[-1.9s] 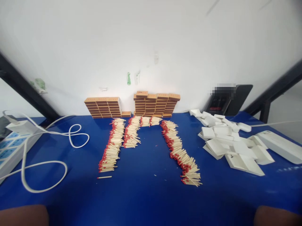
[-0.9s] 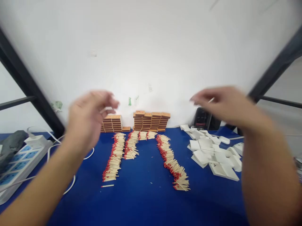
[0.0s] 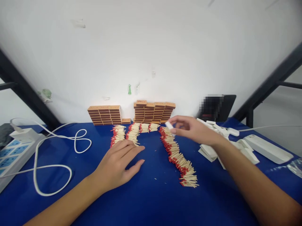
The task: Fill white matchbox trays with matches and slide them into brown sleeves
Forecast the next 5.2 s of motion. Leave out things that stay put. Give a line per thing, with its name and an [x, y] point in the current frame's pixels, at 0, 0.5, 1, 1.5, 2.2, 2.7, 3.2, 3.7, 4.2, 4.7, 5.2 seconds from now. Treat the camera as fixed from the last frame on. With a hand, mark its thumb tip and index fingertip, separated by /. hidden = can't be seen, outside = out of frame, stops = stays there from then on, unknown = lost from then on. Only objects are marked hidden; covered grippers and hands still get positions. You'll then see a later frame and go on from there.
white matchbox tray: [169, 126] [144, 158] [144, 161] [144, 161] [142, 154] [143, 156] [143, 156] [142, 158] [143, 159] [145, 162] [145, 163]
small bunch of red-tipped matches: hidden hidden hidden [156, 137] [149, 145] [146, 153] [145, 153] [143, 160] [143, 162] [146, 166] [146, 166]
left hand: [141, 160]/[145, 149] [143, 164]/[146, 152] [143, 168]/[145, 154] [143, 169]/[146, 155] [140, 158]/[141, 149] [141, 160]/[142, 151] [143, 161]/[143, 152] [142, 162]/[141, 154] [142, 164]/[142, 156] [144, 167]/[144, 158] [143, 168]/[143, 158]
right hand: [169, 131]/[167, 126] [151, 138]/[153, 144] [154, 133]/[155, 130] [156, 139]/[158, 140] [152, 145]/[155, 147] [148, 153]/[149, 154] [145, 154]/[147, 155] [146, 157]/[145, 157] [148, 159]/[147, 162] [153, 140]/[153, 141] [156, 142]/[159, 145]

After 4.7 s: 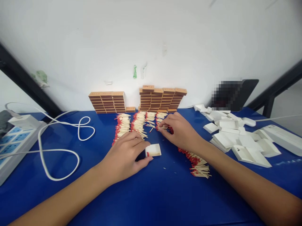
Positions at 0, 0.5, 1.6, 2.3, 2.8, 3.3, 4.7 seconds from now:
white matchbox tray: [153, 151] [153, 151] [150, 145] [150, 147] [150, 147] [153, 148] [153, 147]
small bunch of red-tipped matches: [154, 154] [154, 155] [151, 148] hidden hidden hidden hidden
small bunch of red-tipped matches: hidden [161, 131] [160, 138] [152, 146] [151, 149] stops
left hand: [152, 156]/[151, 146] [151, 156]/[151, 146] [149, 150]/[148, 141] [152, 153]/[149, 144] [152, 153]/[149, 144] [152, 154]/[150, 144] [152, 153]/[152, 140]
right hand: [160, 128]/[160, 130] [163, 131]/[166, 133] [162, 137]/[166, 139] [153, 145]/[155, 147] [153, 148]/[156, 151] [152, 145]/[154, 148] [165, 135]/[168, 138]

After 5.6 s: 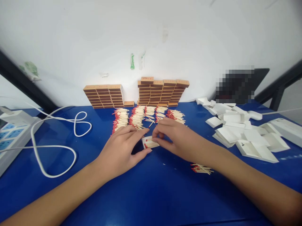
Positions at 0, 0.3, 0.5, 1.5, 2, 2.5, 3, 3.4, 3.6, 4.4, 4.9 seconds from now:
red-tipped match: hidden hidden hidden hidden [160, 126] [160, 128] [153, 135] [150, 140] hidden hidden hidden
right hand: [155, 138]/[157, 140] [159, 129]/[160, 132] [166, 123]/[167, 126] [157, 132]/[158, 134] [163, 126]/[163, 128] [162, 126]/[165, 130] [156, 133]/[159, 136] [153, 138]/[154, 142] [160, 128]/[161, 131] [163, 126]/[165, 129] [158, 129]/[160, 132]

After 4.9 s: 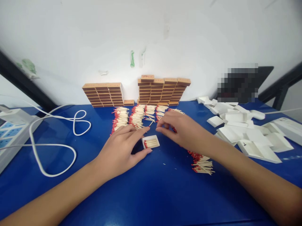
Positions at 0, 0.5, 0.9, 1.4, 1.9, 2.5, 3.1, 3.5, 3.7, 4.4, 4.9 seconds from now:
red-tipped match: hidden [161, 124] [161, 123] [150, 139] hidden hidden hidden hidden hidden hidden hidden
red-tipped match: hidden hidden hidden hidden hidden hidden hidden [161, 122] [160, 124] [149, 142] hidden
right hand: [159, 128]/[160, 131] [165, 123]/[166, 126] [164, 123]/[166, 126] [152, 139]/[155, 141] [164, 122]/[166, 125] [162, 123]/[165, 127] [155, 130]/[158, 134] [164, 122]/[166, 125] [164, 123]/[166, 125] [155, 142]/[154, 146] [164, 122]/[167, 125]

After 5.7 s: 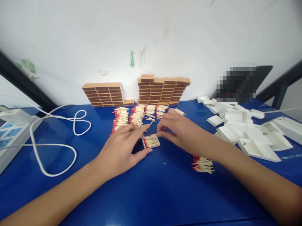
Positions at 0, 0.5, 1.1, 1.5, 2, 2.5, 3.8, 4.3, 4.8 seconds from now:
red-tipped match: hidden [161, 118] [159, 122] [161, 128] [159, 130] hidden hidden hidden hidden
red-tipped match: hidden hidden hidden hidden hidden [149, 120] [149, 120] [150, 124] [152, 126]
left hand: [149, 147]/[151, 125] [149, 146]/[150, 125] [149, 147]/[151, 126] [149, 147]/[151, 126] [150, 148]/[151, 126] [149, 148]/[150, 126] [149, 147]/[150, 127] [152, 152]/[154, 130] [151, 153]/[153, 130]
right hand: [156, 132]/[160, 135] [164, 117]/[165, 119] [163, 121]/[165, 124] [162, 129]/[164, 128] [159, 130]/[165, 133] [157, 135]/[158, 139] [153, 143]/[158, 147] [154, 126]/[151, 125] [154, 125]/[158, 128]

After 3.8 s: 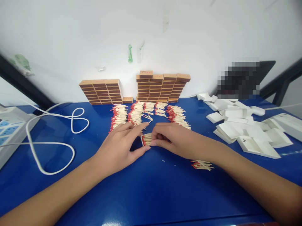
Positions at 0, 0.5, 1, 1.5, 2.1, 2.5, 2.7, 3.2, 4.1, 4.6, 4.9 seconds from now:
white matchbox tray: [148, 140] [153, 144] [153, 143] stops
red-tipped match: [148, 117] [149, 122] [151, 124] [151, 130] hidden hidden hidden hidden hidden hidden hidden
red-tipped match: hidden hidden [148, 116] [148, 116] [148, 116] [148, 116] [149, 118] [155, 134] hidden hidden hidden
right hand: [152, 141]/[157, 145] [153, 124]/[150, 123] [153, 123]/[157, 126] [155, 128]/[161, 133] [155, 131]/[157, 133] [149, 118]/[154, 121] [153, 118]/[155, 124] [161, 131]/[166, 135] [164, 116]/[166, 117] [167, 115]/[169, 120] [161, 117]/[164, 120]

